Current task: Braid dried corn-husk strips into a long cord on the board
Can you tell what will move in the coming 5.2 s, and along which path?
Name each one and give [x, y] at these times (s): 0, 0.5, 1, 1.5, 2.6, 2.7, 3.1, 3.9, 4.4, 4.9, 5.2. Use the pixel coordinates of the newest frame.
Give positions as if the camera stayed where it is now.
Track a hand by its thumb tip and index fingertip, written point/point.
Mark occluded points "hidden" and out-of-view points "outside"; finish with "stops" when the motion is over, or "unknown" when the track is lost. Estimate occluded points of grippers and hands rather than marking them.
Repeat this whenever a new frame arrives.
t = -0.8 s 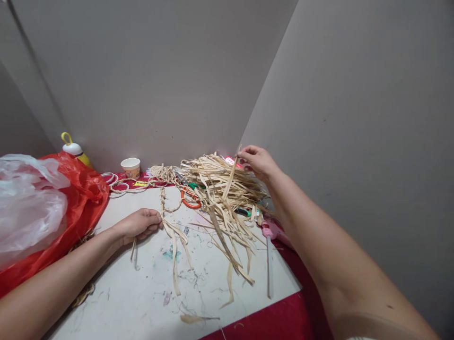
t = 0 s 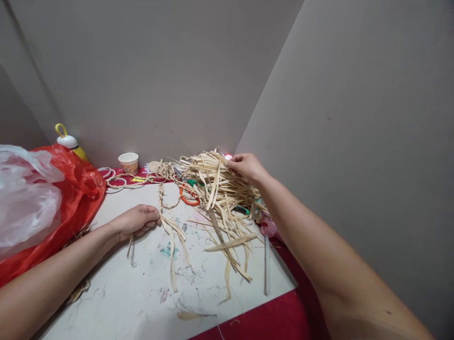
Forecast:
dried corn-husk strip: [215, 184] [215, 185] [223, 183] [215, 186] [178, 231] [179, 231] [176, 233] [185, 227] [197, 231] [198, 235] [197, 237]
right hand: [224, 164]/[228, 167] [220, 172]/[221, 175] [224, 168]/[227, 172] [222, 158]/[224, 154] [166, 221]/[173, 221] [167, 221]/[173, 222] [166, 221]/[172, 219] [166, 217]/[165, 216] [165, 217]/[170, 218] [166, 217]/[170, 220] [164, 221]/[169, 222]

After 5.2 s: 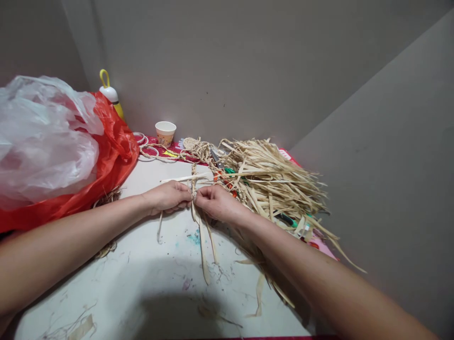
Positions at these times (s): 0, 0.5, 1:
dried corn-husk strip: [234, 233] [243, 245] [220, 257]
right hand: [196, 203]/[202, 207] [195, 208]/[197, 213] [188, 206]/[192, 214]

